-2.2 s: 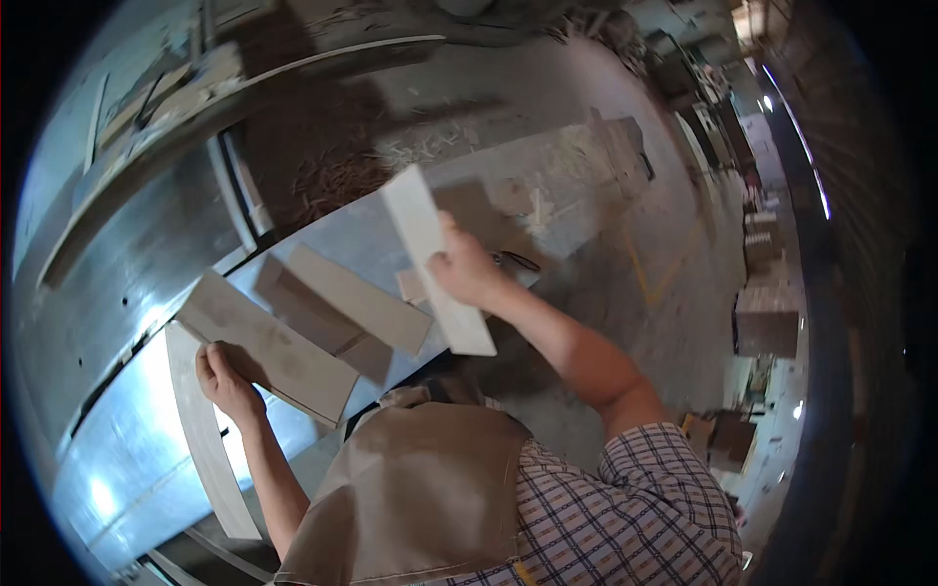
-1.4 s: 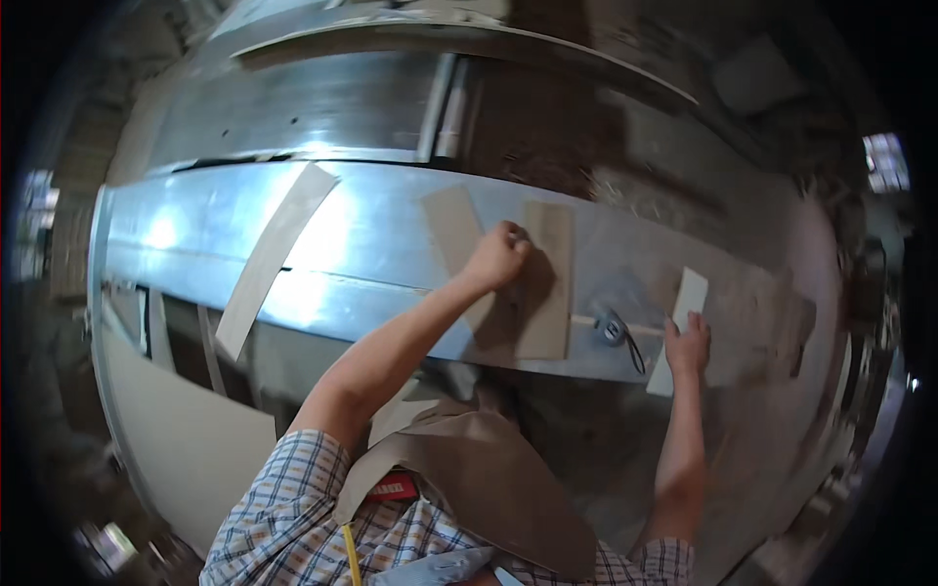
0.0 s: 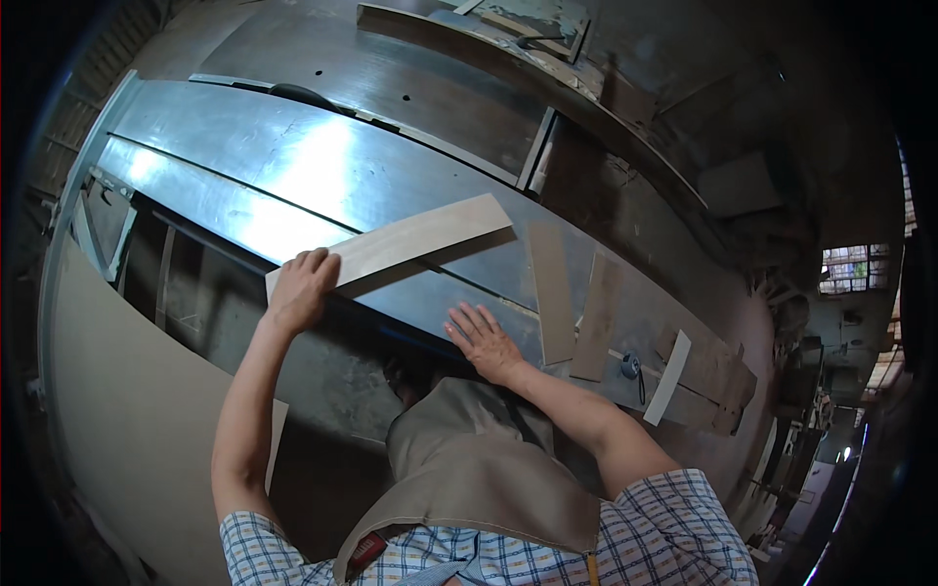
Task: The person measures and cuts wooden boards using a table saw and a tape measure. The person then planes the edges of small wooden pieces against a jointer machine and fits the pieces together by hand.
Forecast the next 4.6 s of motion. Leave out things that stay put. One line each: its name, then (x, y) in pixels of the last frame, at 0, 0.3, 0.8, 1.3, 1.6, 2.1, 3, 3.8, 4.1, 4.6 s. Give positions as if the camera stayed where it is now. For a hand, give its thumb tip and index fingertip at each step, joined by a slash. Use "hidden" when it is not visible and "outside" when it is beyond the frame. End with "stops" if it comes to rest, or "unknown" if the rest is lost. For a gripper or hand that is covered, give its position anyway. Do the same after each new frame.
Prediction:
long plywood strip: (396, 243) (423, 275) (432, 272) (549, 281) (706, 412) stops
large fibreboard sheet: (147, 425) (147, 425) (147, 425) (147, 425) (147, 425) (245, 528) (318, 563) (389, 582) (421, 582) (469, 583)
metal sliding saw table: (418, 256) (394, 245) (412, 229) (410, 231) (432, 268) (415, 270) (513, 312) (585, 342) (599, 341) (707, 424)
left hand: (320, 286)/(335, 259) (352, 301)/(373, 272) (358, 293)/(377, 260) (484, 315)/(487, 280) (476, 404)/(456, 382) (369, 520)/(372, 509) (418, 566)/(413, 557) (476, 569)/(474, 565) (497, 569)/(495, 566) (531, 573)/(532, 568)
right hand: (467, 346)/(447, 324) (469, 351)/(449, 329) (469, 352)/(449, 330) (547, 373)/(530, 348) (571, 384)/(555, 361) (587, 387)/(576, 363) (621, 394)/(620, 376) (653, 406)/(654, 392) (659, 404)/(662, 391) (600, 474)/(595, 465)

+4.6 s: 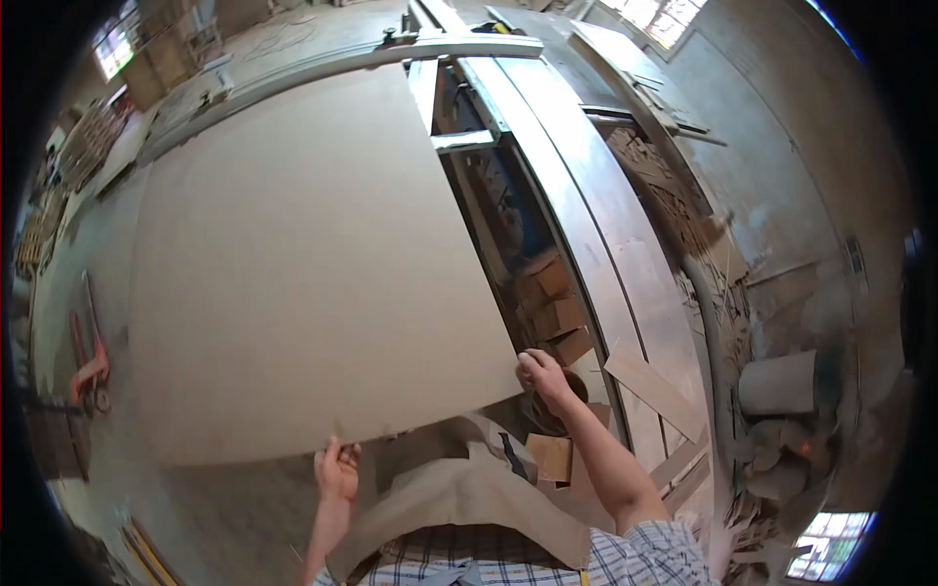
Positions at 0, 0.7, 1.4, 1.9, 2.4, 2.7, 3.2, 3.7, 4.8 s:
large fibreboard sheet: (315, 264) (312, 312) (415, 274) (464, 254) (454, 254) (458, 246) (500, 240) (495, 227) (525, 221)
left hand: (327, 439)/(333, 440) (245, 492)/(251, 481) (327, 477)/(328, 463) (374, 458)/(373, 447) (407, 447)/(407, 443) (418, 439)/(421, 434) (320, 458)/(329, 449) (339, 444)/(349, 437) (409, 411)/(420, 422)
right hand: (517, 361)/(517, 360) (589, 357)/(589, 330) (667, 358)/(666, 341) (688, 344)/(685, 333) (695, 341)/(689, 336) (675, 332)/(668, 331) (689, 318)/(682, 318) (668, 314)/(663, 316) (682, 299)/(679, 303)

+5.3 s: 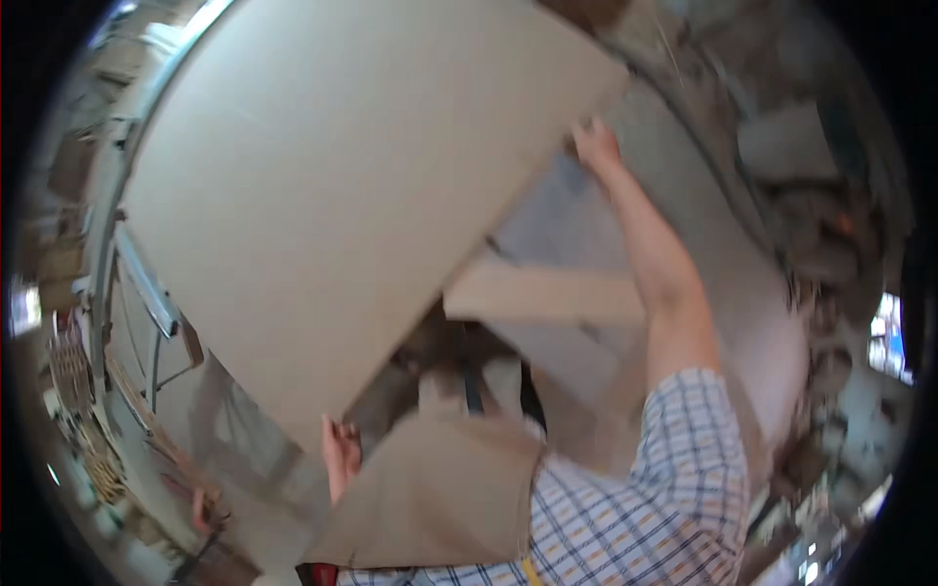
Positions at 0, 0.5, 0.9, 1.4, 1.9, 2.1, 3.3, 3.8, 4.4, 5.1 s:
long plywood strip: (550, 294) (567, 289) (583, 314) stops
tape measure: hidden (680, 435) (680, 435) (688, 419) (667, 427) (453, 462) (413, 445) (427, 456) (388, 421) (401, 408)
left hand: (324, 413)/(337, 417) (313, 386)/(327, 384) (326, 379)/(344, 377) (336, 397)/(340, 401) (415, 424)/(420, 410) (450, 441)/(461, 426) (242, 239)/(251, 247) (204, 185)/(211, 190) (207, 172)/(205, 179) (206, 161)/(203, 169)
right hand: (574, 128)/(590, 119) (508, 313)/(502, 275) (551, 355)/(558, 323) (682, 421)/(701, 421) (650, 424)/(669, 410) (465, 456)/(467, 420) (426, 437)/(431, 431) (436, 448)/(442, 445) (394, 410)/(402, 407) (405, 398)/(414, 395)

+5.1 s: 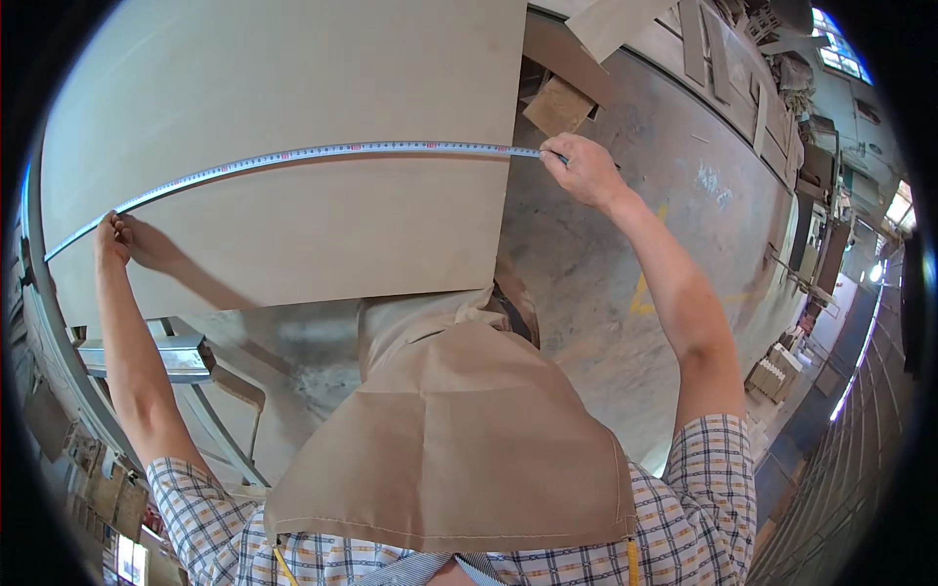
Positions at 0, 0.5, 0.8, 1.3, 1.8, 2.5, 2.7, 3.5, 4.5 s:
large fibreboard sheet: (286, 125) (286, 125) (286, 125) (286, 125) (286, 125) (261, 13) (255, 11) (243, 11) (194, 33)
tape measure: (560, 158) (544, 155) (547, 159) (507, 178) (562, 108) outside stops
left hand: (111, 207)/(113, 215) (110, 209)/(113, 215) (113, 210)/(116, 216) (157, 189)/(161, 206) (474, 173)/(442, 126) (474, 161)/(442, 118) (474, 158)/(444, 116) (471, 155)/(446, 114) (409, 155)/(377, 110)
right hand: (545, 156)/(544, 154) (533, 154)/(532, 152) (533, 156)/(533, 154) (499, 176)/(503, 171) (561, 93)/(560, 92) (611, 12)/outside outside unknown

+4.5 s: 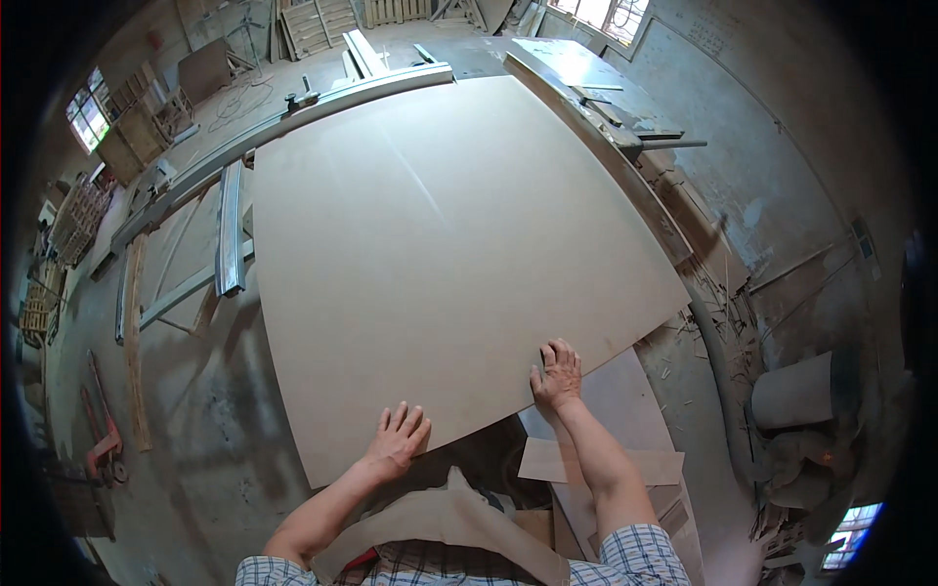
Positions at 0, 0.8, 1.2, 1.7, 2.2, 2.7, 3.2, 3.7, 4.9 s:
long plywood strip: (604, 464) (604, 464) (604, 464) (604, 464) (604, 464) (508, 312) (520, 307) (511, 271) (511, 271)
large fibreboard sheet: (454, 252) (419, 216) (410, 204) (404, 180) (404, 158) (402, 162) (391, 153) (390, 147) (410, 141)
metal sliding saw table: (594, 396) (571, 342) (554, 335) (520, 306) (508, 279) (498, 254) (493, 248) (489, 239) (489, 234)
left hand: (408, 451)/(427, 418) (388, 401)/(412, 366) (432, 364)/(437, 319) (450, 291)/(450, 256) (431, 254)/(433, 226) (420, 233)/(424, 206) stops

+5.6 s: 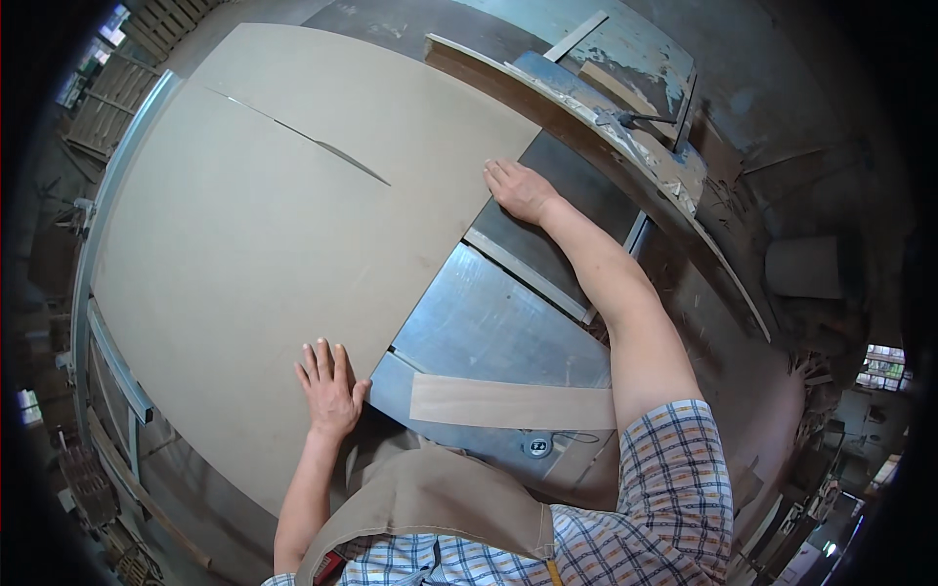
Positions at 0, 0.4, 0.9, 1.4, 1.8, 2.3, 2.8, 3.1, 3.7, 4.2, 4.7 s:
large fibreboard sheet: (278, 234) (282, 238) (257, 267) (242, 281) (245, 282) (241, 309) (230, 327) (241, 323) (198, 433) (213, 479) (215, 486)
narrow fibreboard panel: hidden hidden (380, 119) (347, 115) (336, 100) (361, 79) (333, 98) (284, 132) (116, 452) (94, 463) (97, 427)
metal sliding saw table: (462, 330) (450, 325) (447, 315) (431, 328) (415, 317) (433, 332) (439, 347) (434, 347) (384, 400) (258, 528) (200, 494)
left hand: (364, 383)/(336, 348) (359, 378)/(329, 344) (353, 374)/(325, 339) (362, 387)/(329, 350) (330, 428)/(314, 391) (323, 458)/(311, 424) (342, 482)/(322, 465) (288, 486)/(297, 469) (241, 550)/(233, 539) outside/(245, 585) outside
right hand: (497, 189)/(488, 172) (485, 185)/(476, 168) (476, 180)/(465, 164) (447, 166)/(434, 155) (412, 115)/(399, 106) (452, 79)/(436, 73) (510, 92)/(472, 83) (425, 138)/(394, 122) (145, 482)/(125, 461) (116, 478)/(113, 466) (86, 472)/(81, 456)

